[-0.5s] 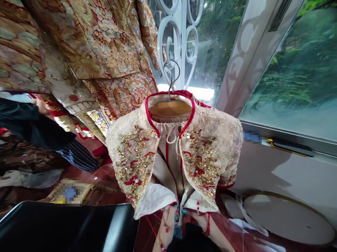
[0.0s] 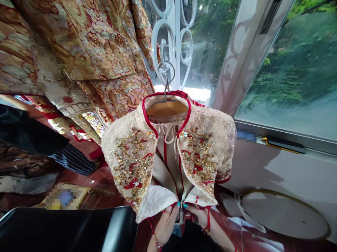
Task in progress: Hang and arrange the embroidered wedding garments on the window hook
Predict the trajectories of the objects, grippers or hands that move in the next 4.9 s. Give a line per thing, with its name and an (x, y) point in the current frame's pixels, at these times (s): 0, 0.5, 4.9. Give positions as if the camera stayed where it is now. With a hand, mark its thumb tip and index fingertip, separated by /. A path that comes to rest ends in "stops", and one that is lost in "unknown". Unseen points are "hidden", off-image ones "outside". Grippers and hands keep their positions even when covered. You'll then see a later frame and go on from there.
left hand: (179, 207)/(179, 210) (168, 202)/(174, 208) (181, 208)/(183, 211)
right hand: (185, 206)/(183, 203) (184, 204)/(182, 207) (177, 201)/(179, 208)

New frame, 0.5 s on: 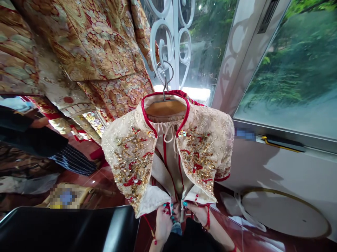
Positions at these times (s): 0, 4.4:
left hand: (168, 201)/(174, 207) (181, 207)/(183, 209)
right hand: (184, 202)/(182, 205) (177, 200)/(179, 207)

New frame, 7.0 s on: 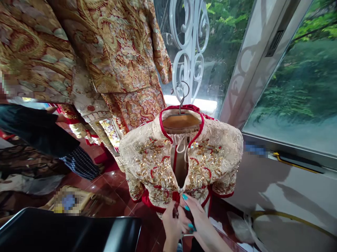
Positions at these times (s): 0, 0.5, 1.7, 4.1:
right hand: (184, 196)/(182, 209) (181, 187)/(181, 201) (236, 126)/(230, 126) (232, 134)/(231, 128)

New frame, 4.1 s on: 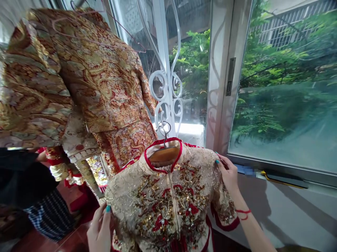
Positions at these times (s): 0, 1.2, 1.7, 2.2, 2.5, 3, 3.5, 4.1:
cream sequined jacket with red trim: (170, 200) (171, 203) (171, 212) (171, 200) (172, 194) (172, 203) (170, 204) (170, 207)
right hand: (217, 161)/(216, 155) (209, 219)/(209, 224) (206, 218)/(205, 225) (181, 214)/(175, 201) (185, 206)/(179, 196) (214, 154)/(211, 153) (215, 157)/(211, 148) (214, 157)/(215, 157)

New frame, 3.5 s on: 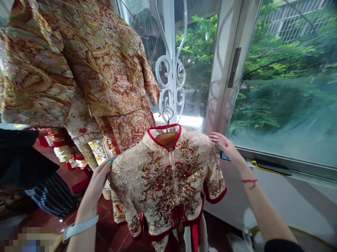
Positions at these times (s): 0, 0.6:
right hand: (211, 144)/(208, 136) (211, 144)/(211, 144)

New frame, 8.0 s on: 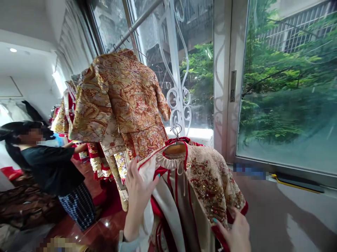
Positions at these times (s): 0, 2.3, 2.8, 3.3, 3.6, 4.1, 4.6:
cream sequined jacket with red trim: (197, 189) hidden outside outside outside (59, 244) (59, 244)

